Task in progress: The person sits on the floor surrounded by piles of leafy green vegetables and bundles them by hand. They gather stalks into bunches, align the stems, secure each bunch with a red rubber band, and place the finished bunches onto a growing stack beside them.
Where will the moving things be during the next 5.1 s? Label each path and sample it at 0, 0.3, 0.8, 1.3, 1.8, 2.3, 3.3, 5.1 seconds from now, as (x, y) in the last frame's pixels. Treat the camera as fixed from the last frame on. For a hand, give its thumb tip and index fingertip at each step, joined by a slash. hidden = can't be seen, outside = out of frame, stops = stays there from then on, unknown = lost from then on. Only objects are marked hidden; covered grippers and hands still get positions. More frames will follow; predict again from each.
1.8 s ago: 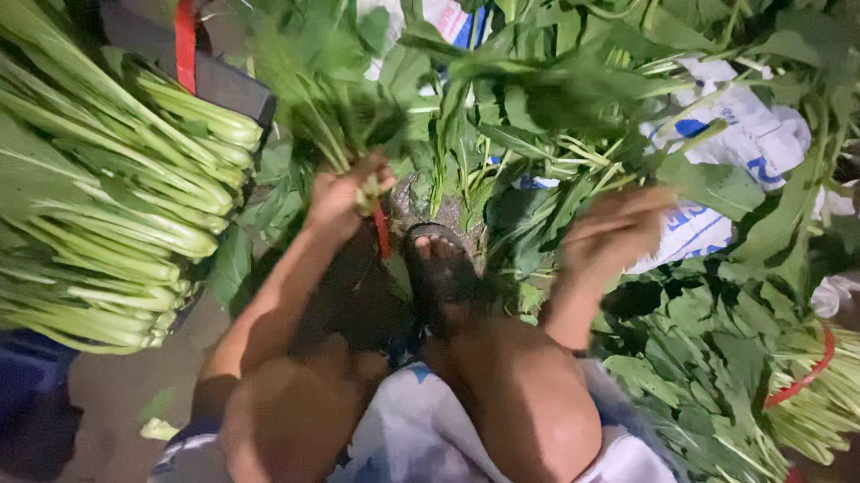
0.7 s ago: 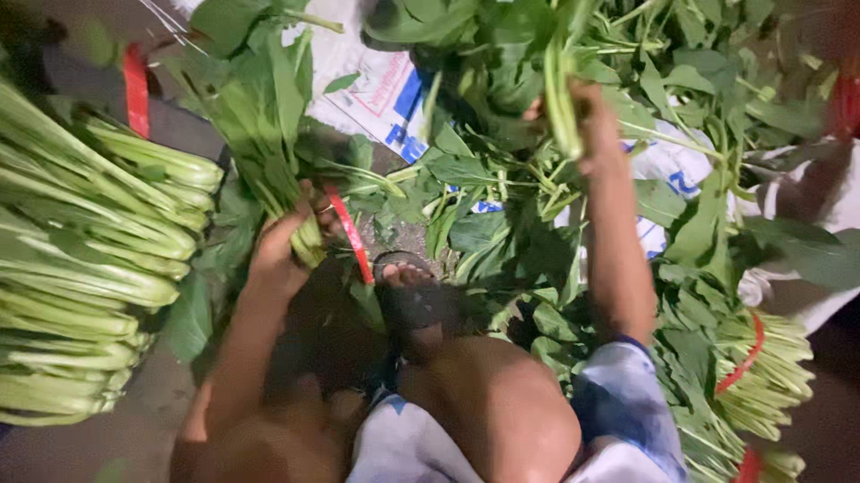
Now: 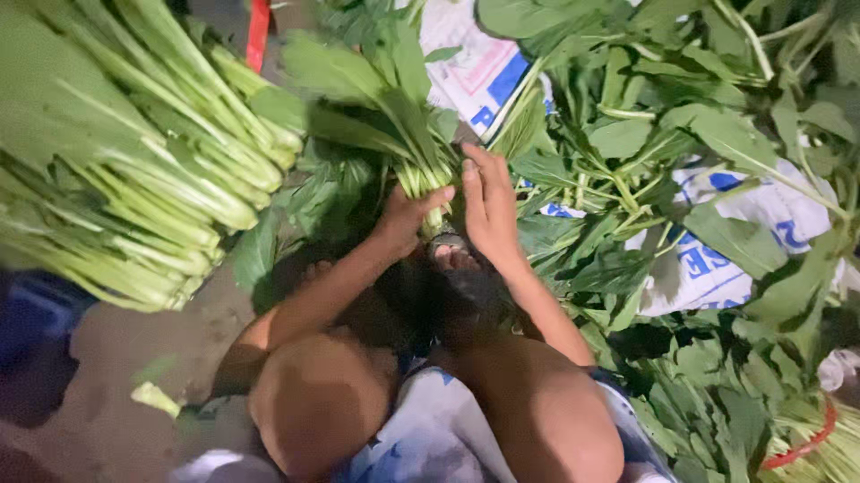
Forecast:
small bunch of leafy greens: (396, 121) (382, 109) (383, 108) (398, 127) (400, 120) (366, 67) (357, 57) (408, 57)
leafy green stalk: hidden hidden hidden hidden hidden (705, 2) (657, 42) hidden
left hand: (447, 190)/(438, 180) (419, 171)/(427, 158) (404, 161)/(420, 153) (410, 196)/(422, 188) (413, 191)/(427, 182) (386, 174)/(411, 169) (417, 161)/(430, 139) (444, 151)/(473, 125)
right hand: (466, 176)/(463, 153) (545, 204)/(529, 197) (460, 255)/(453, 260) (438, 187)/(428, 167) (426, 264)/(426, 236) (678, 78)/(706, 33) outside (727, 158)/(730, 141)

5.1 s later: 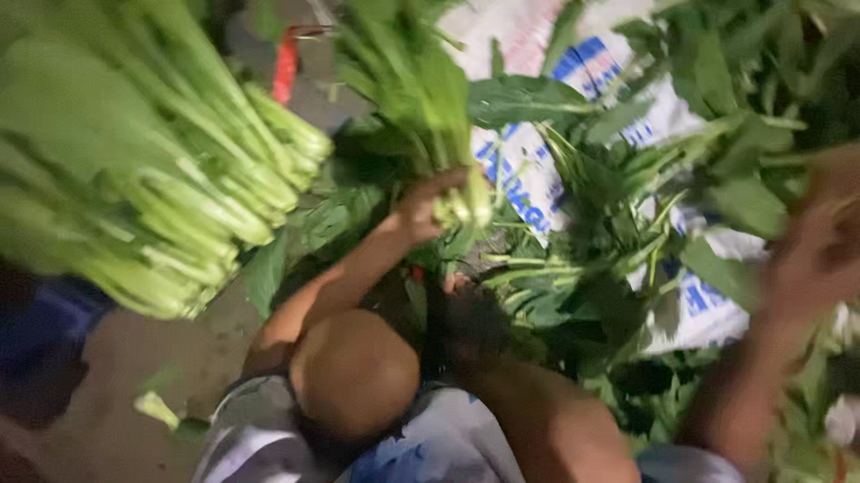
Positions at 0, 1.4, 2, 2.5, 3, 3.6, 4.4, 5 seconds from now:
small bunch of leafy greens: (423, 101) outside (179, 69) (201, 59) (201, 59) (201, 59) hidden hidden
large bunch of leafy greens: hidden hidden hidden outside outside outside (591, 137) (572, 192)
white woven sack with red and blue print: (531, 47) (531, 47) (531, 47) (531, 47) (510, 35) (589, 68) (702, 216) (702, 216)
left hand: (452, 185)/(480, 163) outside/(157, 42) (240, 169)/(242, 145) (232, 179)/(226, 134) (460, 84)/(435, 104) (527, 164)/(521, 157) (719, 246)/(672, 245) (577, 276)/(583, 269)
right hand: (719, 204)/(721, 189) (300, 155)/(298, 48) (243, 238)/(240, 176) (536, 6)/outside outside (662, 73)/(675, 64) (650, 84)/(660, 85) (596, 261)/(609, 214)

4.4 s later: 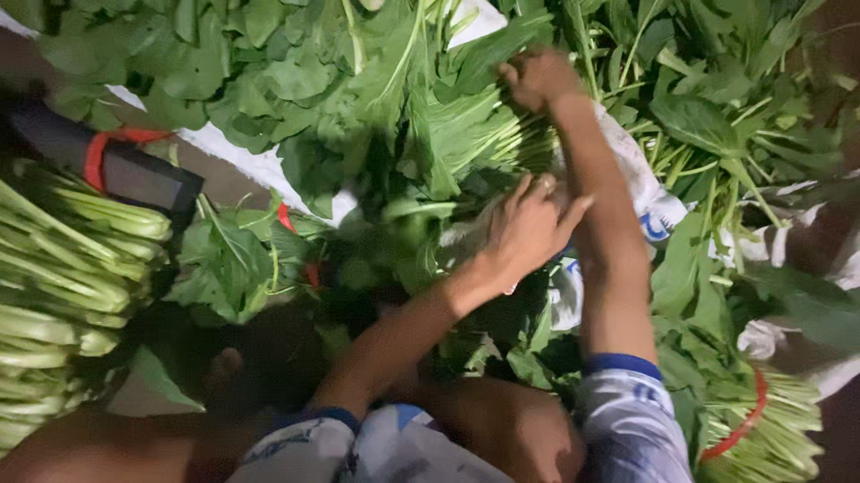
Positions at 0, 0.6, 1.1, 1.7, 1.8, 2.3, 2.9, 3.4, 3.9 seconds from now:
large bunch of leafy greens: (450, 127) (451, 185) (595, 223) (432, 201) (434, 191) (450, 214) (423, 217) (401, 211) (409, 226)
left hand: (584, 210)/(553, 215) (482, 264)/(488, 254) (526, 353)/(534, 316) (380, 263)/(373, 262) (408, 260)/(398, 261) (373, 280)/(396, 261) (376, 306)/(386, 285) (418, 292)/(435, 281) (449, 295)/(451, 278)
right hand: (491, 62)/(505, 59) (493, 246)/(503, 193) (603, 333)/(599, 291) (468, 269)/(484, 261) (437, 275)/(466, 260) (508, 288)/(501, 275) (633, 325)/(606, 315) (435, 309)/(439, 288) (492, 311)/(482, 303)

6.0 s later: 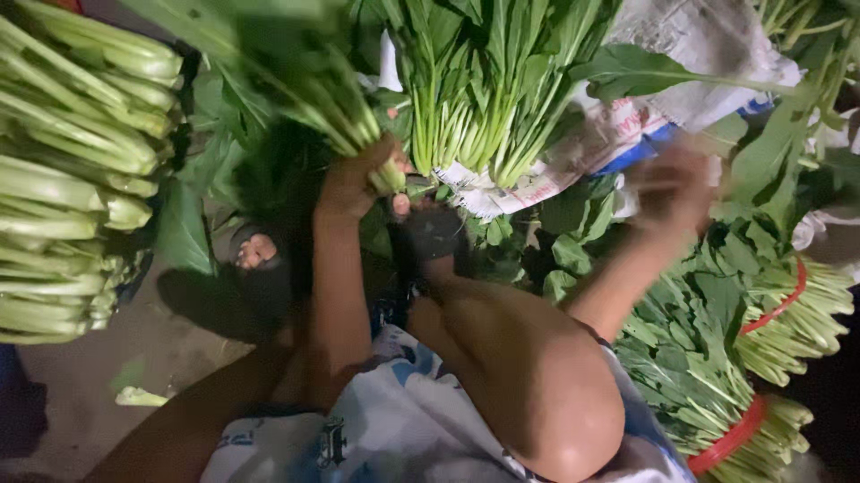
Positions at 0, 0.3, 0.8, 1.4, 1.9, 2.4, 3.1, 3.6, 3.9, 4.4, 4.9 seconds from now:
large bunch of leafy greens: (309, 81) (346, 75) (394, 74) (385, 64) (380, 72) (442, 68) (456, 71) (365, 78) (375, 86) (423, 111) (404, 117)
handful of thin green stalks: (531, 94) (531, 94) (510, 76) (515, 70) (619, 76) (547, 74) (515, 73) (608, 67) (664, 68) hidden hidden
left hand: (395, 131)/(402, 138) (421, 152)/(415, 143) (428, 163)/(436, 140) (414, 156)/(435, 147) (432, 164)/(457, 122) (483, 167)/(487, 153) (468, 170)/(480, 172) (416, 193)/(432, 170) (414, 179)/(447, 132) (408, 180)/(462, 148) (370, 193)/(435, 138)
right hand: (721, 144)/(693, 133) (595, 164)/(593, 133) (468, 141)/(492, 126) (498, 145)/(499, 137) (596, 184)/(566, 148) (543, 186)/(540, 166) (483, 162)/(487, 157) (583, 175)/(568, 156) (568, 172)/(585, 112) (498, 155)/(503, 133) (527, 193)/(546, 170)

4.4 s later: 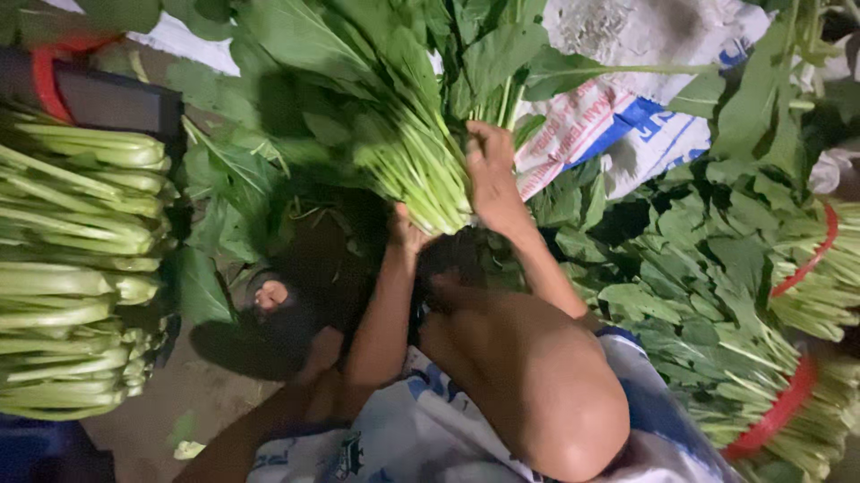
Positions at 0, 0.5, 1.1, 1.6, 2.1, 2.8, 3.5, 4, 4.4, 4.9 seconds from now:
large bunch of leafy greens: (396, 127) (380, 137) (383, 125) (389, 139) (366, 132) (365, 122) (368, 114) (383, 89) (379, 98) (374, 94)
left hand: (394, 196)/(444, 154) (361, 216)/(415, 151) (367, 203)/(442, 153) (360, 209)/(428, 152) (343, 209)/(408, 154) (347, 203)/(400, 146) (353, 202)/(402, 142) (375, 162)/(433, 125) (371, 178)/(437, 120) (366, 182)/(435, 117)
right hand: (475, 155)/(479, 132) (519, 185)/(534, 158) (694, 134)/(734, 95) (494, 163)/(514, 146) (628, 129)/(607, 126) outside (724, 106)/(762, 74) (474, 170)/(486, 138) (556, 121)/(550, 110) (700, 36)/(688, 30)

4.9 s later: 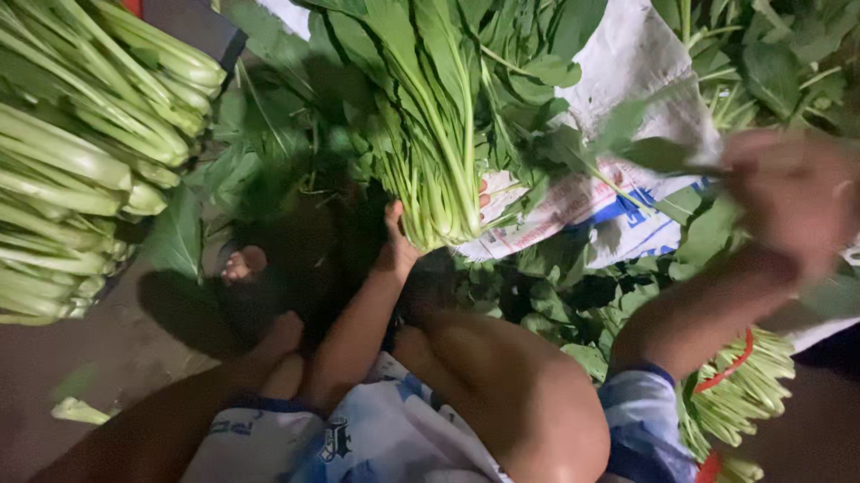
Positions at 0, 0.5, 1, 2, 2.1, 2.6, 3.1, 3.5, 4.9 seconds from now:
large bunch of leafy greens: (423, 127) (425, 127) (452, 88) outside outside outside outside outside outside
left hand: (391, 200)/(465, 165) (429, 189)/(460, 192) (457, 194)/(463, 186) outside outside outside (55, 145)/outside (83, 170)/(16, 115) outside
right hand: (692, 178)/(683, 170) (458, 188)/(460, 185) (476, 187)/(484, 181) outside outside (39, 123)/outside (50, 127)/outside (276, 263)/(263, 265) outside

